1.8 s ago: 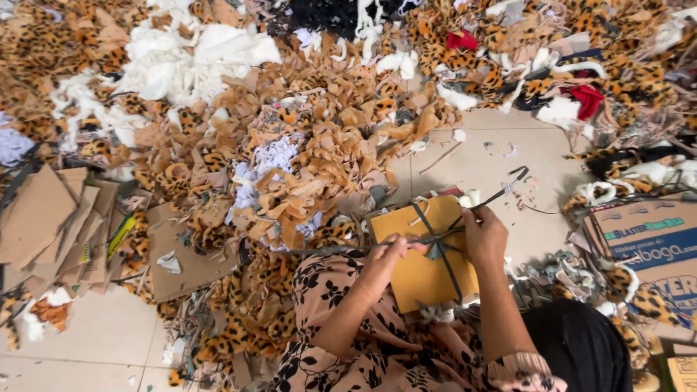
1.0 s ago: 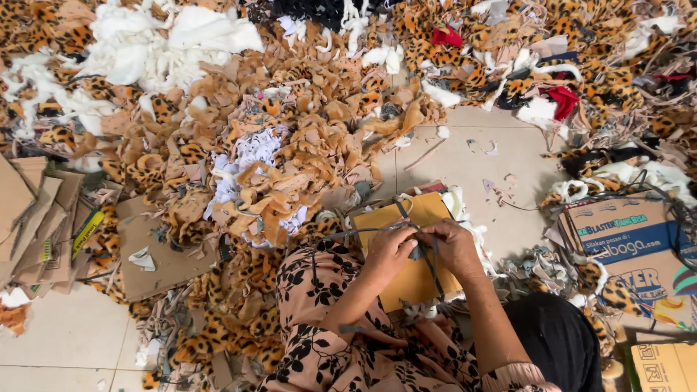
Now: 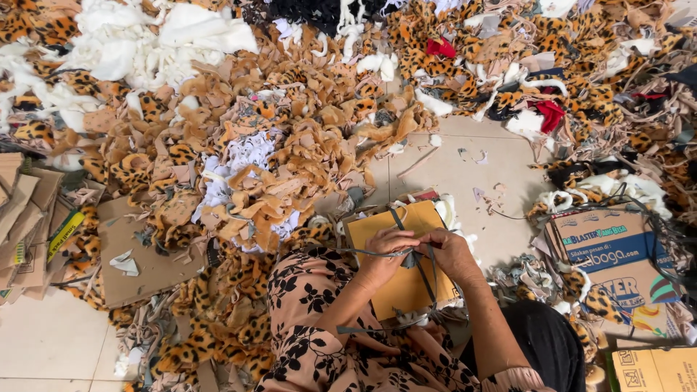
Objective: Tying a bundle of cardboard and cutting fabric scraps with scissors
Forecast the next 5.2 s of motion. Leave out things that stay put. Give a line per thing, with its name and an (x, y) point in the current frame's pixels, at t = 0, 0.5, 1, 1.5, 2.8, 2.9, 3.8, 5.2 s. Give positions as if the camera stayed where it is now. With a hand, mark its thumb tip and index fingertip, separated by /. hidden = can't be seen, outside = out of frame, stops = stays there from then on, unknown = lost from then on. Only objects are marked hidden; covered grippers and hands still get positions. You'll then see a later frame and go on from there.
left hand: (411, 245)/(418, 242) (417, 245)/(421, 243) (412, 237)/(413, 236) (416, 238)/(417, 242) (405, 253)/(402, 254) (409, 252)/(407, 255) (397, 251)/(397, 253) (394, 245)/(392, 247)
right hand: (415, 248)/(418, 244) (412, 247)/(416, 243) (412, 245)/(414, 239) (434, 226)/(436, 227) (425, 228)/(426, 224) (431, 227)/(432, 225) (409, 242)/(411, 236) (422, 236)/(428, 229)

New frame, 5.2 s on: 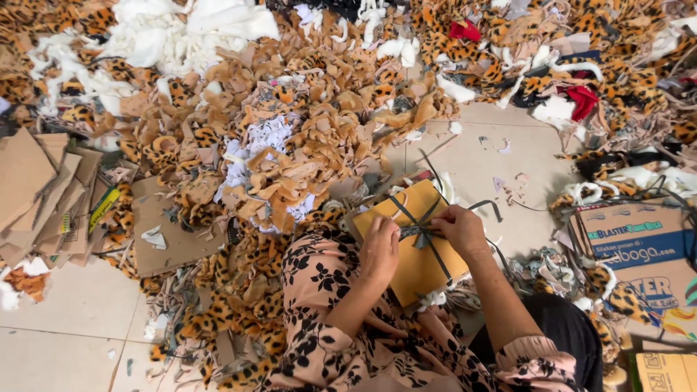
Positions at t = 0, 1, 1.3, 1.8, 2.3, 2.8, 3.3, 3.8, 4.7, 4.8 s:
yellow cardboard bundle: (414, 242) (409, 243) (417, 250) (409, 237) (408, 241) (457, 225) (680, 265) (579, 294) outside outside
dark grey tying strip: (419, 229) (415, 228) (420, 240) (404, 229) (405, 237) (492, 207) outside (579, 277) outside outside
left hand: (397, 232)/(396, 234) (363, 240)/(364, 243) (352, 237)/(355, 237) (376, 287)/(370, 283) (366, 274)/(365, 272) (365, 266)/(371, 265) (365, 267)/(370, 270) (532, 266)/(523, 233) outside/(648, 391) outside
right hand: (429, 225)/(436, 218) (411, 253)/(411, 234) (409, 245)/(414, 234) (395, 240)/(407, 231) (424, 260)/(424, 253) (513, 225)/(510, 232) outside (555, 300)/(566, 300) outside outside

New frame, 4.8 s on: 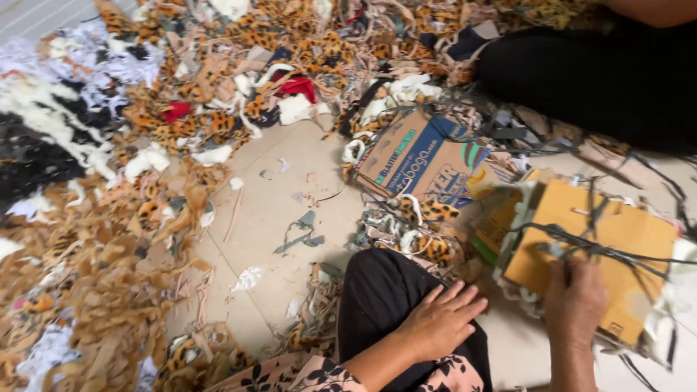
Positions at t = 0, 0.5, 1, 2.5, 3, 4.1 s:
yellow cardboard bundle: (590, 259) (562, 247) stops
blue-printed cardboard sheet: (423, 163) (423, 163) (427, 193) (374, 180) stops
leopard-print fabric scrap: (433, 211) hidden hidden hidden hidden (461, 230)
left hand: (473, 327)/(485, 301) (303, 303)/(302, 275) (291, 323)/(275, 303) (253, 358)/(256, 340) (253, 366)/(259, 346) (253, 361)/(260, 341)
right hand: (557, 264)/(566, 268) (395, 221)/(396, 193) (409, 244)/(416, 242) (378, 239)/(382, 237) (416, 182)/(423, 170) (443, 273)/(463, 259)

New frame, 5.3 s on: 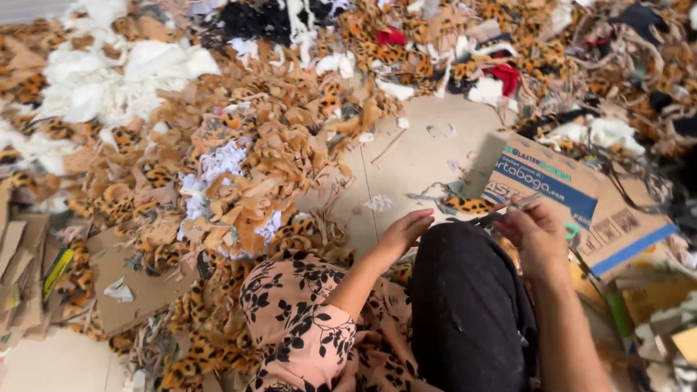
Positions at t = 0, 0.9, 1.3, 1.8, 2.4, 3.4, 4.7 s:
black-handled scissors: hidden (468, 201) (519, 169) (376, 252) (334, 239) (384, 228) (334, 109)
left hand: (431, 216)/(437, 211) (435, 241)/(443, 228) (386, 245)/(391, 237) (358, 241)/(364, 228) (319, 231)/(328, 228) (372, 245)/(377, 223) (322, 217)/(329, 225)
right hand: (510, 210)/(512, 208) (442, 220)/(436, 210) (519, 175)/(509, 178) (368, 243)/(363, 256) (399, 221)/(395, 213) (381, 247)/(370, 231) (317, 116)/(333, 127)

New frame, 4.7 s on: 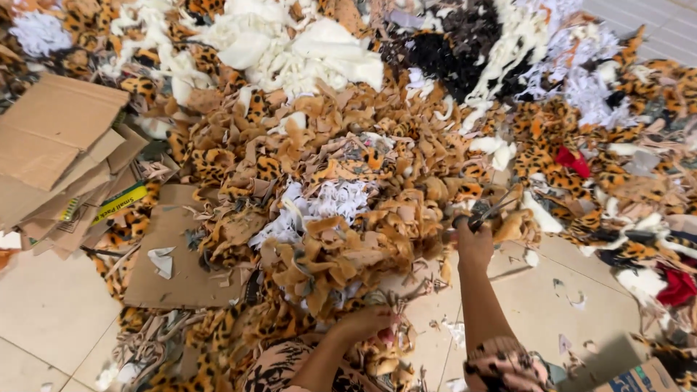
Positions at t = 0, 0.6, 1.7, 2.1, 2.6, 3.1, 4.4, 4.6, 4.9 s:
black-handled scissors: (481, 215) outside outside (626, 352) outside (476, 336) hidden hidden (470, 382)
tan furry fabric scrap: (501, 221) (447, 333) (424, 376) outside outside outside outside (500, 332) outside
left hand: (399, 318)/(399, 328) (425, 344)/(424, 340) (378, 330)/(404, 338) outside outside outside/(326, 371) outside/(418, 386) outside/(393, 376) outside
right hand: (460, 211)/(464, 227) outside outside (562, 317)/(591, 330) outside (464, 371)/(434, 344) (673, 319)/(696, 321) (600, 233)/(610, 250) outside/(457, 373)

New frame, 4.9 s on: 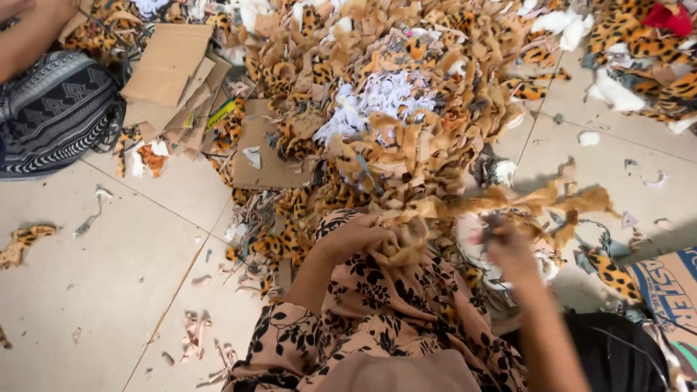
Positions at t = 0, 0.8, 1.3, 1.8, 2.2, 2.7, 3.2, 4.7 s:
black-handled scissors: (490, 226) (543, 214) (501, 201) (452, 215) (422, 287) (425, 293) (403, 277) (412, 230)
tan furry fabric scrap: (419, 229) (473, 256) (427, 247) (389, 257) (378, 264) (376, 260) (372, 263) (379, 254)
left hand: (394, 239)/(396, 235) (422, 250)/(430, 228) (400, 241)/(423, 244) (377, 259)/(385, 245) (371, 257)/(388, 243) (373, 257)/(379, 255) (374, 261)/(381, 239) (370, 253)/(381, 246)
right hand: (484, 238)/(479, 222) (498, 231)/(514, 215) (457, 214)/(468, 196) (439, 241)/(445, 228) (447, 309)/(407, 302) (444, 315)/(414, 306) (426, 303)/(391, 291) (415, 250)/(411, 235)

